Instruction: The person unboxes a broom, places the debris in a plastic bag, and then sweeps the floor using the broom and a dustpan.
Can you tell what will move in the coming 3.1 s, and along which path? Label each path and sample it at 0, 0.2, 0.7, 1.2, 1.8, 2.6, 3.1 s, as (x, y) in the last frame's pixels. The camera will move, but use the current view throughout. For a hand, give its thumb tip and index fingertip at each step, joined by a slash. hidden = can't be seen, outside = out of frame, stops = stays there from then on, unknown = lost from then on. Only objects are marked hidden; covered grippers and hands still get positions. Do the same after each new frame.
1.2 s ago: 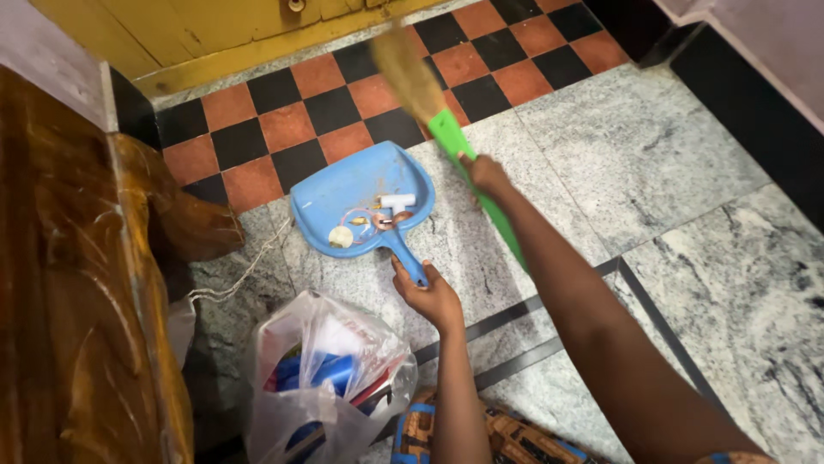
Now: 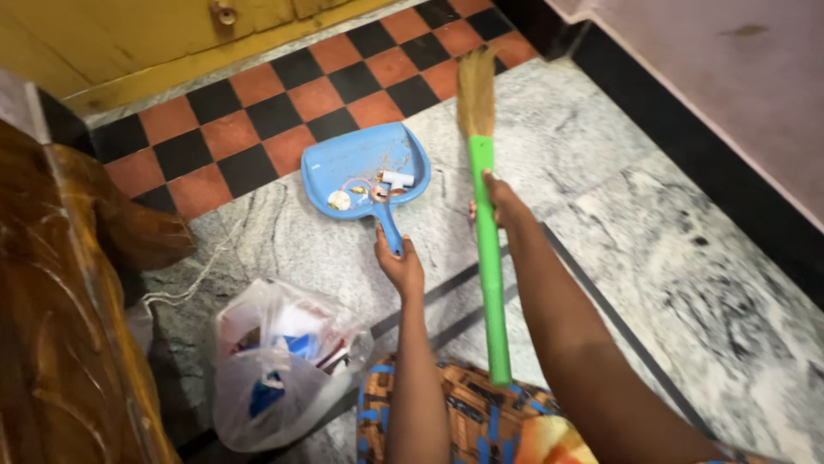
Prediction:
blue plastic dustpan: (366, 174) (387, 172) (397, 190) (415, 198) (426, 203) (474, 212) (479, 208)
grass broom with green handle: (484, 187) (491, 219) (490, 274) (528, 254) (554, 294) (711, 290) (688, 286)
left hand: (407, 237)/(380, 224) (412, 240)/(390, 222) (423, 259)/(400, 242) (434, 264)/(412, 246) (439, 271)/(425, 252) (454, 284)/(451, 268) (462, 285)/(455, 261)
right hand: (486, 168)/(477, 186) (495, 204)/(485, 223) (491, 272)/(494, 284) (529, 247)/(520, 267) (562, 307)/(577, 312) (703, 309)/(720, 321) (691, 312)/(694, 312)

